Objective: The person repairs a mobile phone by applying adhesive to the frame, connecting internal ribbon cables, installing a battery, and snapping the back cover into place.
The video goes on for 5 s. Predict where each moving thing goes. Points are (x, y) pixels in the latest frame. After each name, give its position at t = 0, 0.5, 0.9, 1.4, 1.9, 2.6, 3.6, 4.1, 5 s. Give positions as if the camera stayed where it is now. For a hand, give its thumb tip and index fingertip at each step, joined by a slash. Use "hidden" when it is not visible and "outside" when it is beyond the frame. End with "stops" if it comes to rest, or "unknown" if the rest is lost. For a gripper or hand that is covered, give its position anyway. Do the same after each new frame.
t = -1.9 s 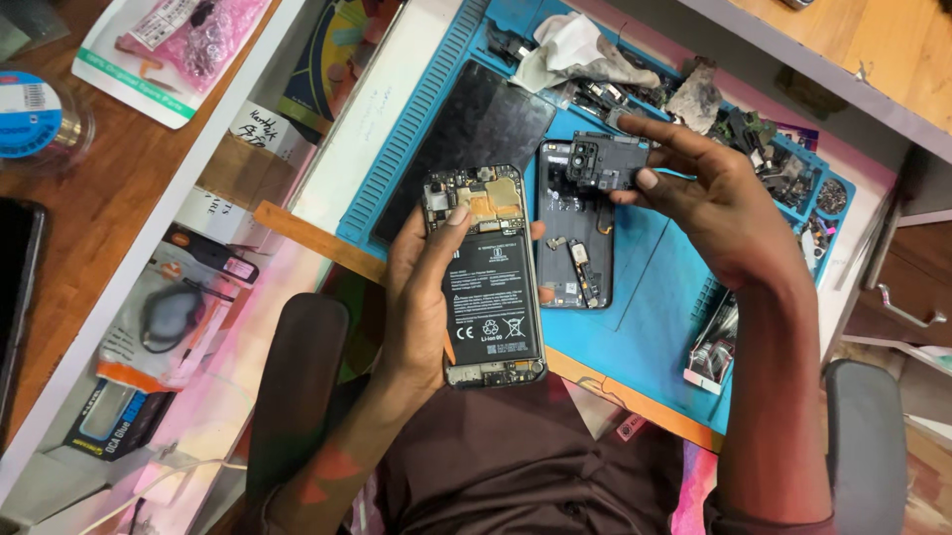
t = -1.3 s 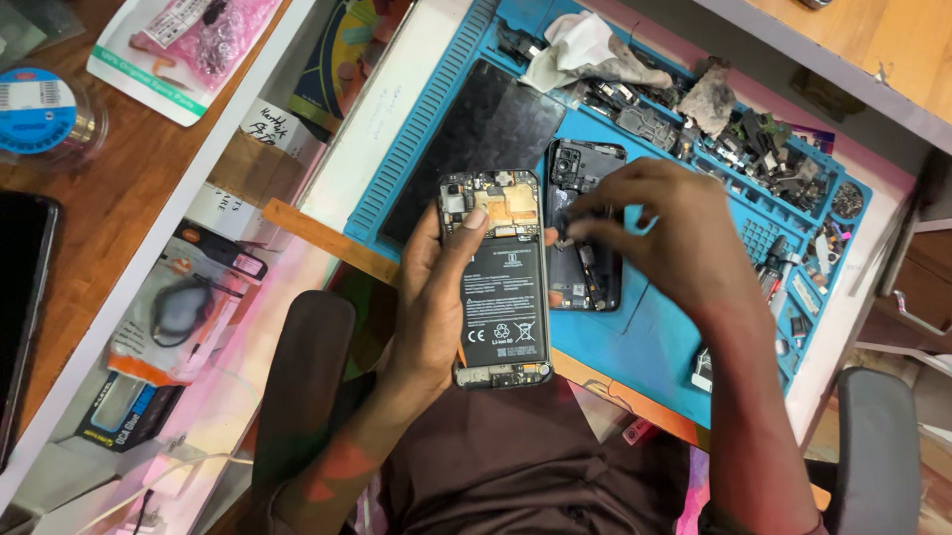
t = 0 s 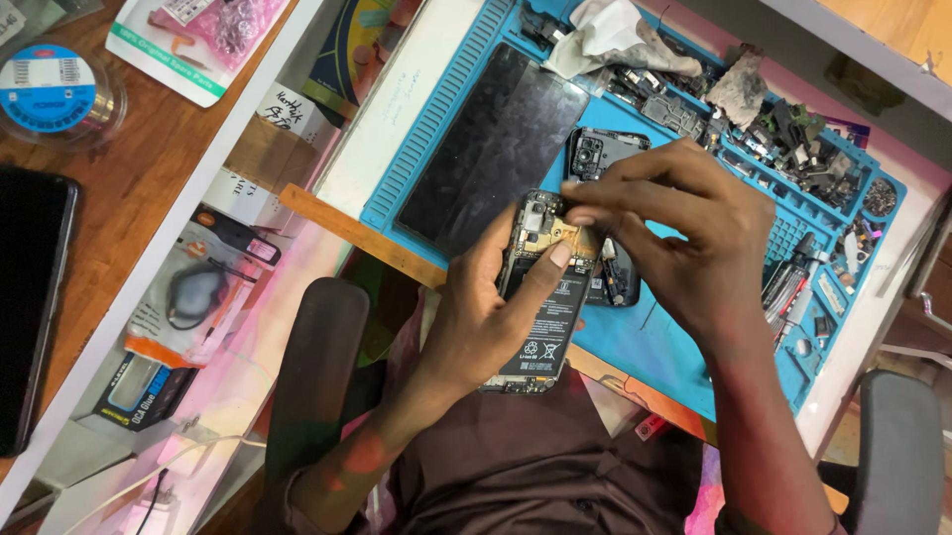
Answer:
left hand: (566, 251)/(570, 224) (563, 251)/(567, 219) (559, 247)/(566, 219) (557, 247)/(562, 221) (564, 259)/(573, 226) (552, 248)/(565, 222) (550, 246)/(566, 210) (551, 247)/(567, 205) (570, 276)/(557, 244)
right hand: (579, 206)/(578, 181) (575, 212)/(564, 195) (581, 213)/(558, 194) (569, 218)/(561, 201) (583, 209)/(568, 201) (570, 209)/(558, 199) (563, 214)/(548, 201) (557, 213)/(545, 202) (538, 260)/(533, 212)

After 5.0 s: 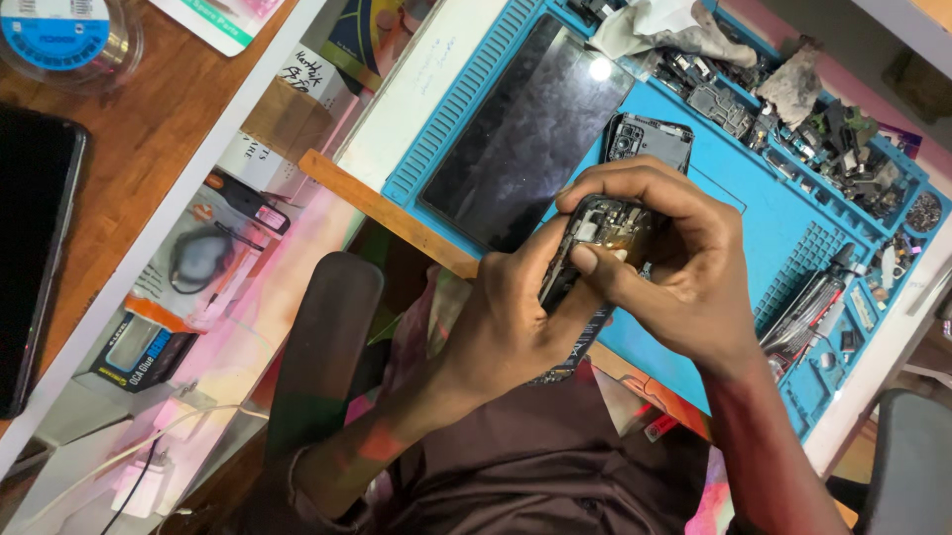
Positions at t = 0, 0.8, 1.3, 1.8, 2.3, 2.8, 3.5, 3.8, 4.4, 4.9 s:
opened phone with exposed battery: (585, 275) (588, 295) (577, 286) (555, 277) (545, 268) (543, 268) (552, 263) stops
black motherboard cover plate: (650, 144) (650, 144) (650, 144) (667, 149) (755, 103) (665, 132) stops
small black loudspeaker module: (654, 279) (654, 279) (654, 279) (654, 279) (654, 279) (654, 279) (654, 279) (666, 264) (601, 375) (552, 381)
left hand: (613, 271)/(599, 237) (614, 252)/(614, 230) (590, 237)/(610, 209) (553, 205)/(599, 194) (533, 196)/(584, 185) (529, 196)/(587, 185) (567, 216)/(593, 172) (569, 216)/(591, 165) (580, 266)/(567, 128) (577, 266)/(555, 123)
right hand: (578, 251)/(579, 201) (615, 235)/(589, 159) (662, 234)/(703, 190) (639, 186)/(667, 110) (791, 110)/(788, 97) (673, 160)/(686, 97) (642, 302)/(670, 244) (642, 286)/(666, 256) (650, 381)/(636, 337) (599, 375)/(604, 335)

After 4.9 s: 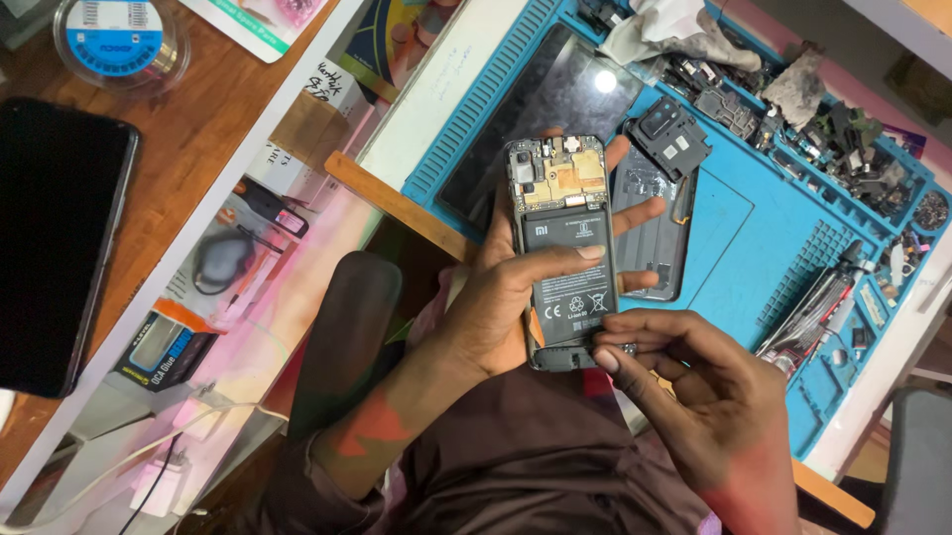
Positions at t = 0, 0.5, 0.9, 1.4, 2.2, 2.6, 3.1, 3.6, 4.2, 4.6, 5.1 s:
opened phone with exposed battery: (565, 253) (561, 247) (556, 244) (563, 245) (546, 246) (542, 241) (544, 247) (542, 255) (694, 275) (741, 275) (746, 289)
small black loudspeaker module: (573, 357) (570, 352) (581, 349) (584, 347) (579, 342) (581, 335) (587, 345) (585, 359) (713, 363) (737, 349) (740, 359)
black and red glue tube: (806, 320) (806, 320) (806, 320) (806, 320) (806, 320) (806, 320) (806, 320) (806, 320) (896, 335) outside outside
left hand: (591, 254)/(567, 123) (588, 252)/(559, 119) (588, 250)/(553, 107) (603, 263)/(553, 128) (586, 257)/(524, 139) (586, 249)/(525, 129) (586, 260)/(516, 140) (600, 268)/(540, 121) (770, 230)/(739, 185) (821, 238)/(793, 195) (793, 263)/(822, 180)
right hand: (614, 361)/(617, 323) (589, 346)/(646, 299) (642, 337)/(608, 311) (623, 344)/(594, 310) (569, 357)/(590, 293) (558, 368)/(594, 284) (563, 380)/(599, 299) (627, 343)/(602, 319) (792, 327)/(882, 292) outside (950, 337)/outside

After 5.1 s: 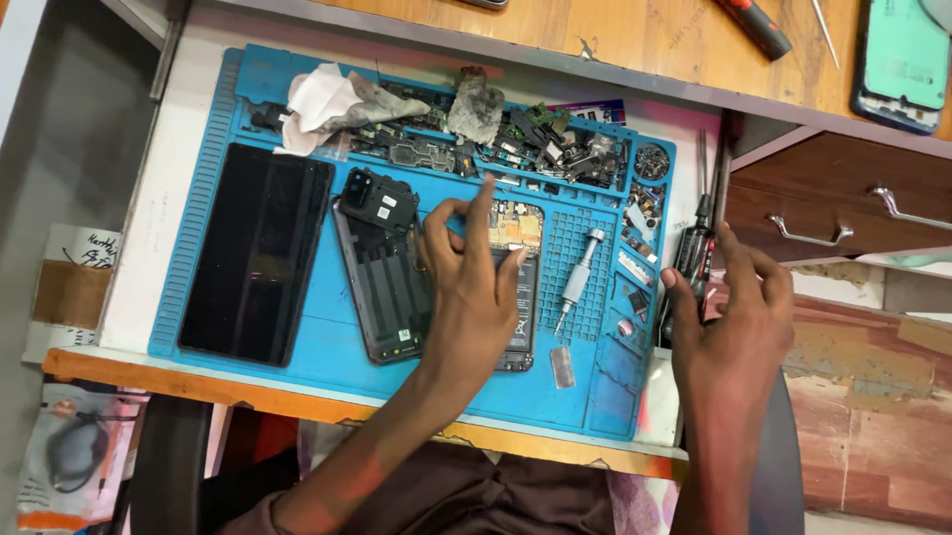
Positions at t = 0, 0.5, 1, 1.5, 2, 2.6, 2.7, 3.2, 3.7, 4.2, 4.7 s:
opened phone with exposed battery: (513, 285) (507, 288) (493, 290) stops
black motherboard cover plate: (379, 201) (379, 201) (376, 206) (301, 259) (346, 295) (498, 243) (503, 231) (499, 238) (508, 240) (506, 237) (484, 225)
small black loudspeaker module: (515, 361) (503, 362) (491, 362) stops
black and red glue tube: (689, 275) (661, 258) stops
silver precision screwdriver: (579, 279) (582, 276) (578, 315) (540, 318) (608, 297) (568, 232) (573, 214) (562, 222) (573, 228) (506, 235) (513, 205)
left hand: (521, 256)/(488, 183) (507, 340)/(509, 257) (367, 238)/(343, 168) (269, 274)/(254, 255) (311, 305)/(318, 274) (454, 244)/(450, 208) (437, 234)/(429, 203) (470, 279)/(467, 244) (458, 298)/(474, 239) (465, 298)/(480, 231) (472, 264)/(453, 231)
right hand: (670, 274)/(727, 221) (583, 289)/(601, 280) (502, 360)/(565, 328) (470, 385)/(560, 298) (583, 316)/(603, 310) (535, 238)/(533, 238) (539, 217)/(536, 219) (530, 228)/(553, 210) (544, 235)/(560, 215) (525, 261)/(499, 224) (496, 225)/(497, 198)

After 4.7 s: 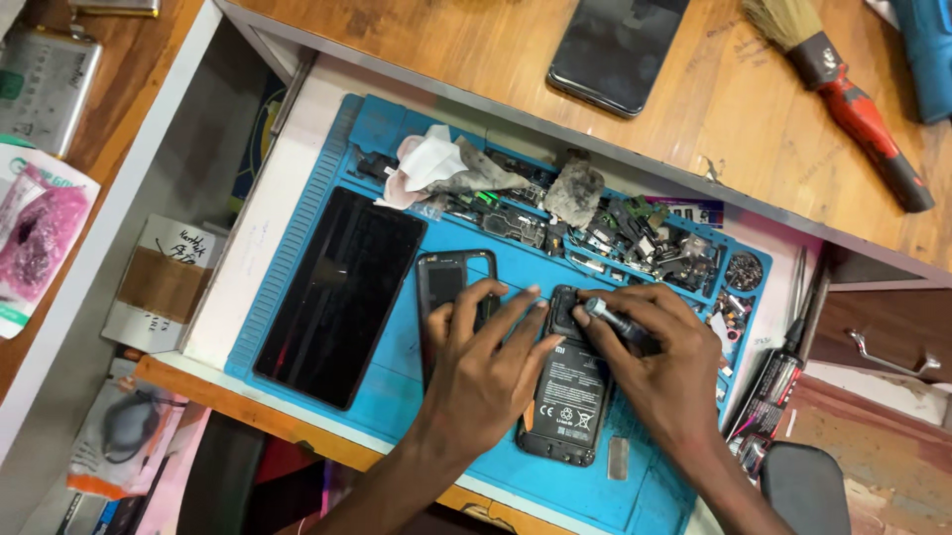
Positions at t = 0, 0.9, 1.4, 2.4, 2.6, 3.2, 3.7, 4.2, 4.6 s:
dark phone back cover: (451, 305) (451, 305) (451, 305) (451, 305) (451, 305) (451, 338) (484, 363) (465, 377) (438, 359)
silver precision screwdriver: (619, 324) (640, 298) (662, 317) (656, 360) (676, 378) stops
left hand: (553, 350)/(540, 312) (574, 335)/(556, 317) (538, 335)/(576, 287) (499, 379)/(471, 321) (519, 383)/(464, 320) (489, 392)/(410, 284) (529, 429)/(465, 307) (474, 425)/(457, 344) (441, 390)/(395, 303)
right hand: (586, 317)/(592, 289) (601, 287)/(603, 285) (620, 313)/(629, 301) (638, 348)/(686, 331) (619, 359)/(660, 335) (630, 356)/(656, 335) (583, 386)/(574, 346) (565, 369)/(584, 330) (592, 355)/(589, 291)

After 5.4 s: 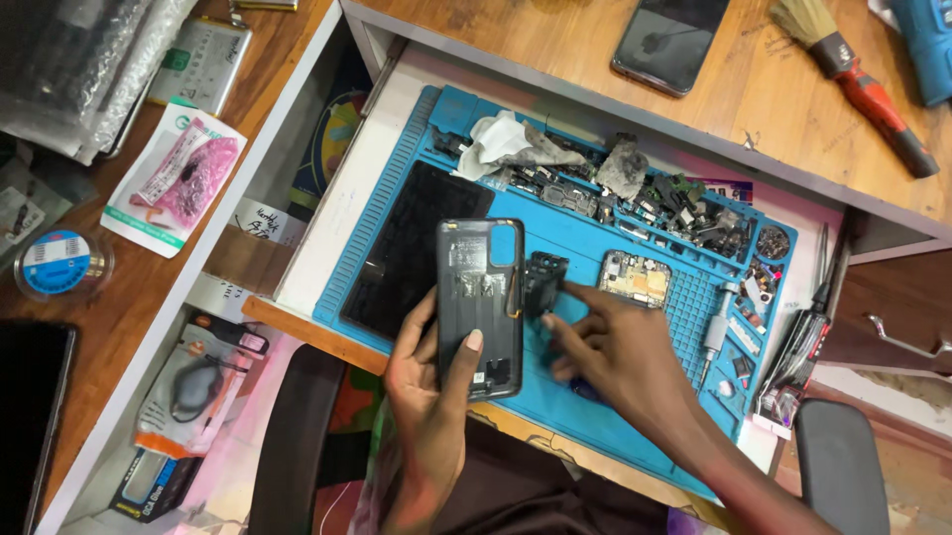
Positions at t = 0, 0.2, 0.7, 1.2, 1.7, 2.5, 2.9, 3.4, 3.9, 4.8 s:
dark phone back cover: (479, 308) (517, 302) (592, 321) (595, 315) (603, 302) (601, 302) (608, 305) (597, 302) (600, 299) (610, 311)
left hand: (479, 335)/(449, 281) (514, 337)/(492, 284) (588, 377)/(574, 298) (604, 375)/(583, 284) (620, 358)/(598, 275) (614, 363)/(595, 272) (610, 370)/(602, 281) (605, 365)/(591, 278) (605, 362)/(592, 274) (607, 370)/(603, 285)
right hand: (549, 325)/(568, 292) (586, 325)/(589, 292) (598, 323)/(605, 300) (603, 322)/(605, 295) (609, 318)/(616, 297) (612, 306)/(614, 285) (617, 310)/(612, 292) (608, 312)/(620, 286) stops

